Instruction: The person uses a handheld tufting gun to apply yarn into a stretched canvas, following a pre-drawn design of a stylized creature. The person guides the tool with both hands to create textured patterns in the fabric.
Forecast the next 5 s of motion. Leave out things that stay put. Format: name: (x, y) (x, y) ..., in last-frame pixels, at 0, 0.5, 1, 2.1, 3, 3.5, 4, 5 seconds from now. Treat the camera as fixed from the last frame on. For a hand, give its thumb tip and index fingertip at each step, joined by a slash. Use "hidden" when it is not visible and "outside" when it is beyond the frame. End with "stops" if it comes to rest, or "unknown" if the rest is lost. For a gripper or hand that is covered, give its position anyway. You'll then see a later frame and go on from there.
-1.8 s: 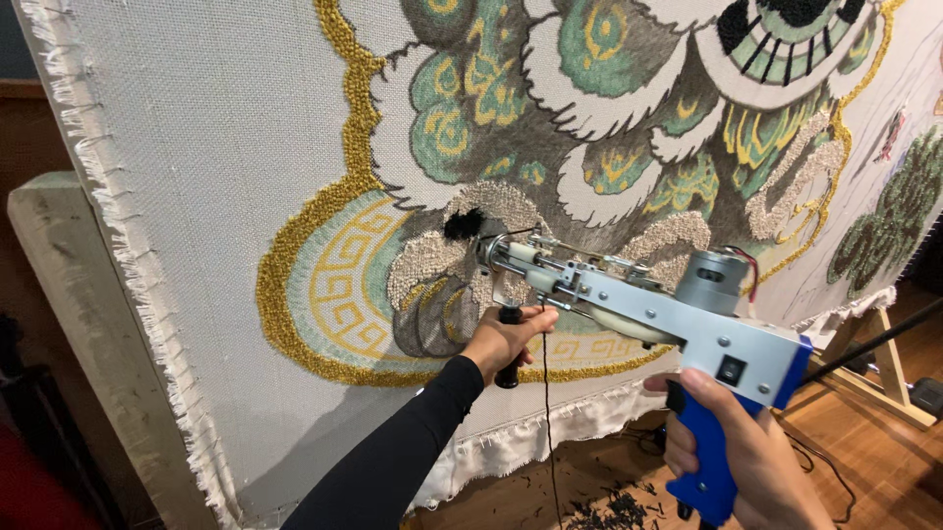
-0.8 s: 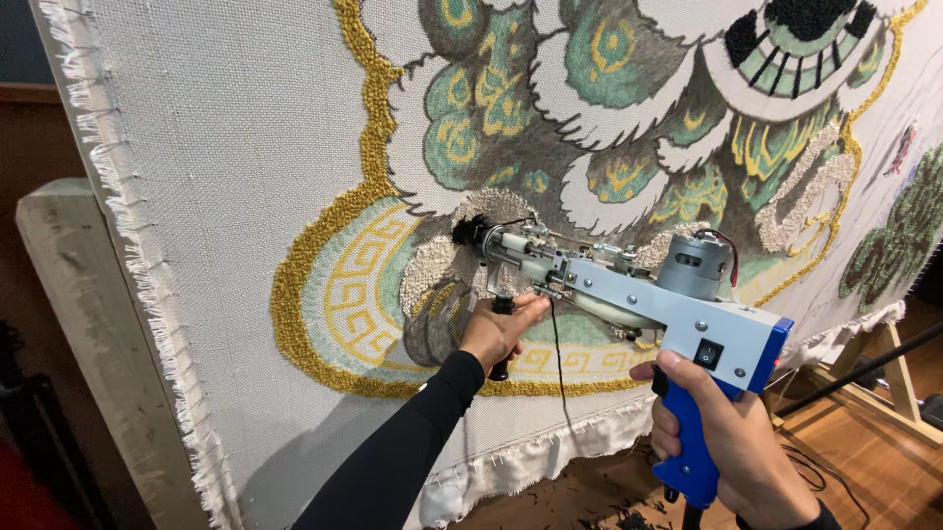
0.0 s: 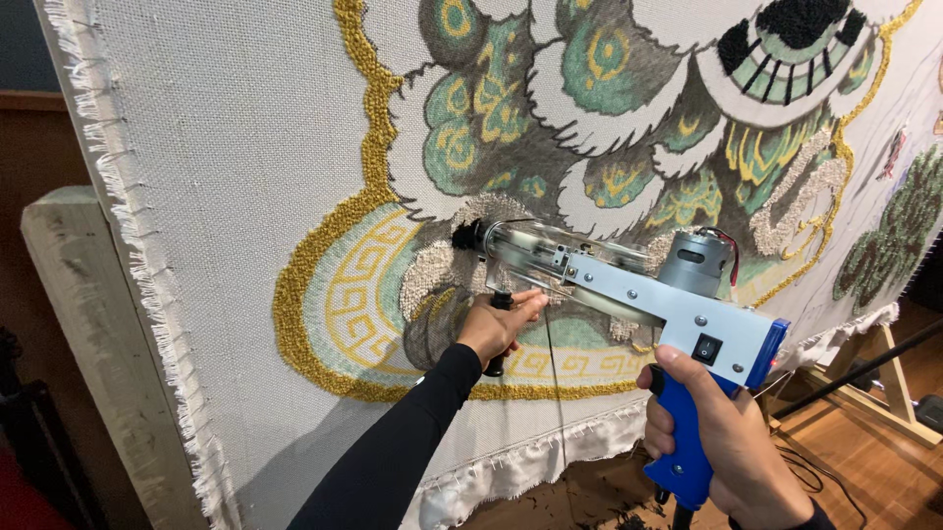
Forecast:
blue and silver tufting gun: (666, 305) (666, 302) (671, 302) (795, 337) (734, 344) (720, 340) (707, 333) (662, 325)
left hand: (541, 302)/(539, 296) (541, 298)/(538, 293) (544, 295)/(538, 291) (605, 308)/(611, 316) (573, 341)/(572, 342) (570, 362)/(559, 364) (561, 346)/(567, 354) (535, 313)/(536, 321)
right hand: (664, 351)/(645, 382) (669, 348)/(645, 381) (671, 350)/(644, 381) (829, 402)/(752, 404) (766, 405)/(716, 409) (750, 393)/(701, 405) (740, 390)/(689, 401) (660, 373)/(642, 401)

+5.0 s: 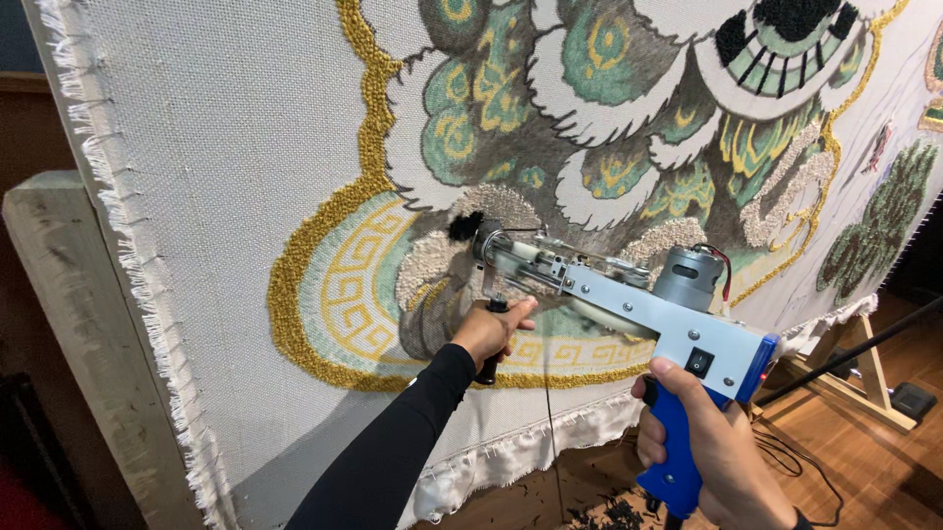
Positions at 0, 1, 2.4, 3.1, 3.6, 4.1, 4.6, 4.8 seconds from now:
blue and silver tufting gun: (659, 315) (664, 305) (759, 338) (727, 344) (715, 335) (708, 330) (677, 316) (646, 323)
left hand: (531, 304)/(531, 311) (530, 292)/(528, 296) (592, 322)/(598, 325) (574, 341)/(583, 339) (568, 344)/(569, 355) (561, 348)/(562, 353) (550, 323)/(549, 333) (537, 312)/(534, 317)
right hand: (659, 364)/(640, 391) (670, 351)/(642, 380) (788, 398)/(728, 402) (759, 399)/(700, 412) (744, 381)/(690, 405) (737, 382)/(682, 402) (693, 363)/(657, 383) (655, 370)/(641, 380)

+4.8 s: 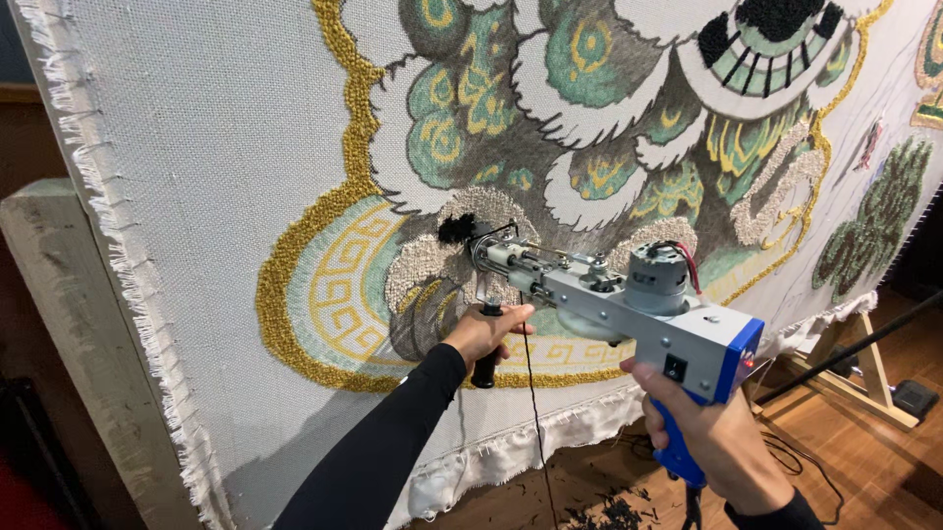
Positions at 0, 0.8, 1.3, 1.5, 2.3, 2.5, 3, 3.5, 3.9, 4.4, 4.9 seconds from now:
blue and silver tufting gun: (634, 319) (650, 305) (653, 299) (653, 297) (663, 304) (670, 308) (676, 315) (756, 332) (769, 336) (722, 336) (700, 332)
left hand: (528, 311)/(526, 316) (527, 297)/(525, 306) (528, 293)/(525, 296) (525, 293)/(526, 296) (539, 294)/(535, 297) (542, 297)/(535, 291) (543, 299)/(538, 309) (595, 321)/(586, 330) (595, 325)/(587, 330) (559, 329)/(561, 337) (552, 335)/(546, 344)
right hand: (639, 364)/(627, 374) (652, 348)/(633, 378) (658, 343)/(634, 373) (659, 342)/(633, 372) (668, 350)/(632, 371) (678, 354)/(640, 372) (688, 369)/(649, 384) (784, 392)/(728, 400) (809, 399)/(738, 404) (750, 392)/(704, 403) (723, 385)/(692, 399)

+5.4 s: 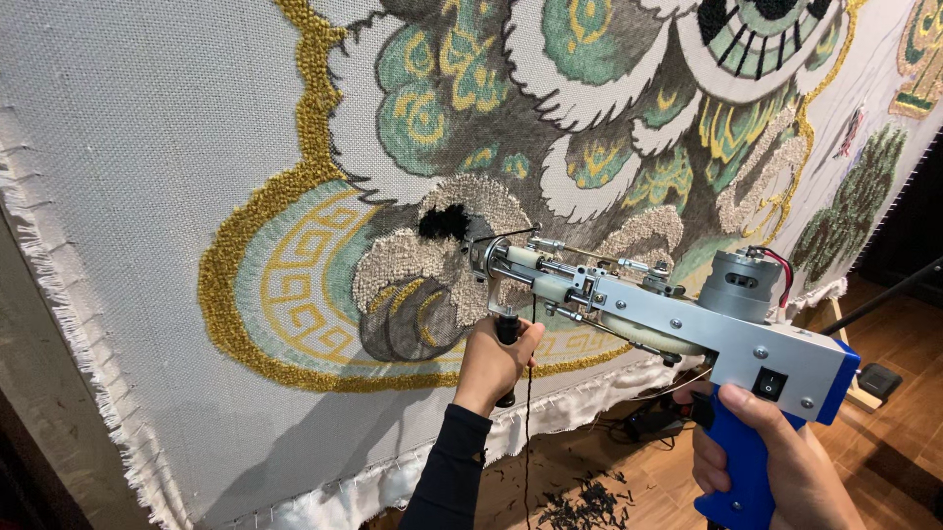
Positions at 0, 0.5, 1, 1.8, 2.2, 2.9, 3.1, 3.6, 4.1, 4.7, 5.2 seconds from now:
blue and silver tufting gun: (698, 327) (676, 324) (647, 306) (652, 293) (649, 292) (656, 290) (657, 290) (659, 293) (717, 302) (757, 338) (713, 333)
left hand: (541, 327)/(532, 338) (531, 320)/(520, 333) (512, 311)/(499, 296) (502, 288)/(497, 277) (502, 281)/(498, 270) (505, 276)/(502, 265) (504, 275)/(501, 261) (505, 271)/(500, 259) (548, 304)/(556, 295) (570, 328)/(575, 323) (550, 342)/(553, 356)
right hand: (723, 386)/(692, 398) (699, 381)/(668, 391) (654, 354)/(628, 375) (656, 347)/(632, 374) (649, 339)/(628, 371) (656, 339)/(631, 371) (657, 338)/(629, 368) (652, 338)/(628, 371) (751, 365)/(698, 375) (789, 400)/(731, 406) (747, 393)/(695, 408)

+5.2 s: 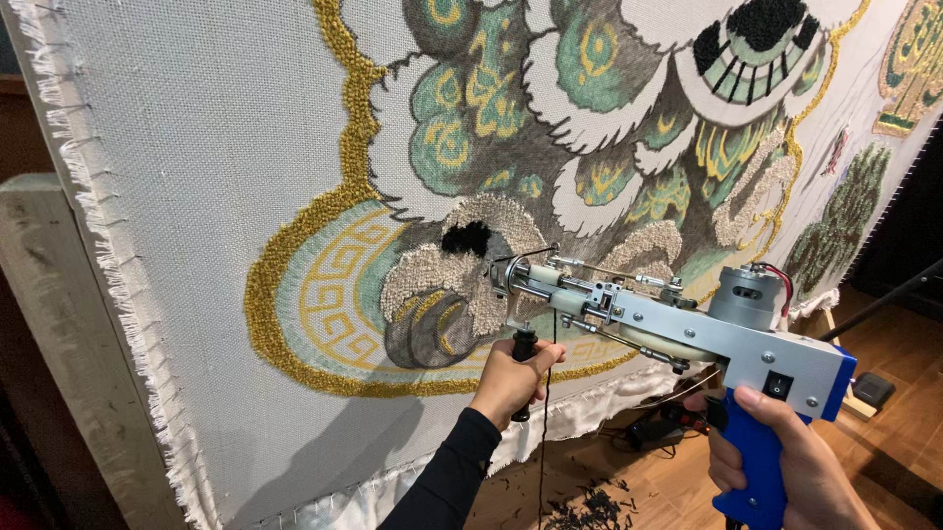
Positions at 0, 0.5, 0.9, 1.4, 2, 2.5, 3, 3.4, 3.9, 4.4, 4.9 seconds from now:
blue and silver tufting gun: (709, 336) (683, 319) (640, 319) (650, 307) (654, 300) (660, 298) (661, 297) (667, 301) (727, 333) (767, 329) (787, 323)
left hand: (558, 346)/(560, 360) (544, 327)/(541, 331) (521, 311)/(521, 316) (522, 300)/(524, 295) (525, 294)/(519, 294) (526, 289)/(524, 286) (526, 287)/(526, 288) (528, 289)/(530, 280) (575, 321)/(576, 322) (598, 314)/(594, 323) (605, 324)/(601, 317)
right hand: (741, 391)/(694, 407) (714, 369)/(667, 392) (648, 364)/(625, 382) (657, 349)/(634, 382) (658, 340)/(631, 373) (665, 341)/(638, 373) (667, 338)/(636, 372) (677, 345)/(638, 371) (757, 398)/(704, 402) (801, 395)/(729, 396) (834, 392)/(748, 391)

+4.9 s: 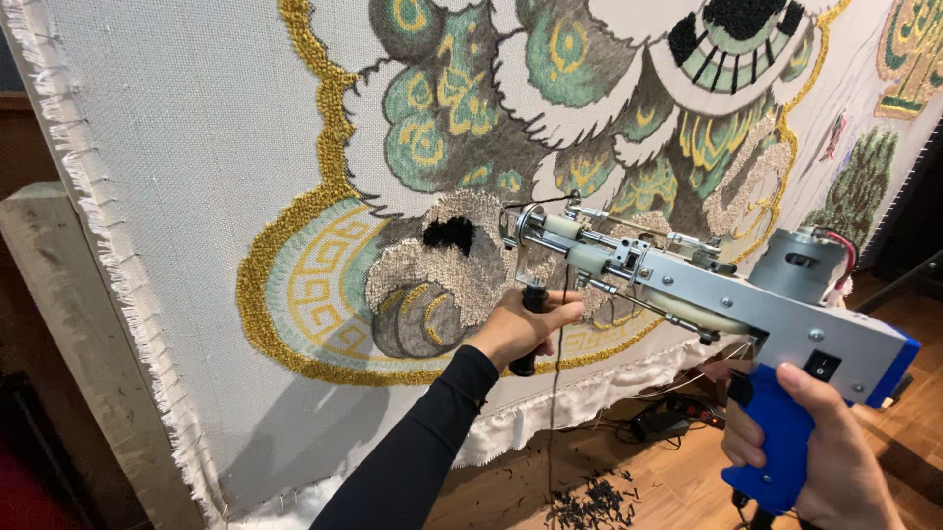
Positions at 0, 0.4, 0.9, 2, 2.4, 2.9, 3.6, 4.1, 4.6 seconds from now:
blue and silver tufting gun: (746, 306) (692, 316) (667, 318) (610, 319) (614, 306) (617, 299) (621, 292) (631, 293) (695, 315)
left hand: (577, 311)/(577, 305) (548, 339)/(553, 348) (531, 348)/(535, 357) (503, 307)/(504, 309) (506, 298)/(509, 301) (506, 292)/(507, 296) (506, 287)/(507, 290) (515, 288)/(514, 289) (547, 306)/(558, 311)
right hand: (785, 370)/(711, 372) (726, 372)/(675, 383) (694, 368)/(646, 379) (602, 355)/(586, 379) (606, 345)/(593, 373) (615, 341)/(596, 370) (619, 332)/(596, 364) (634, 343)/(603, 365) (723, 373)/(668, 377)

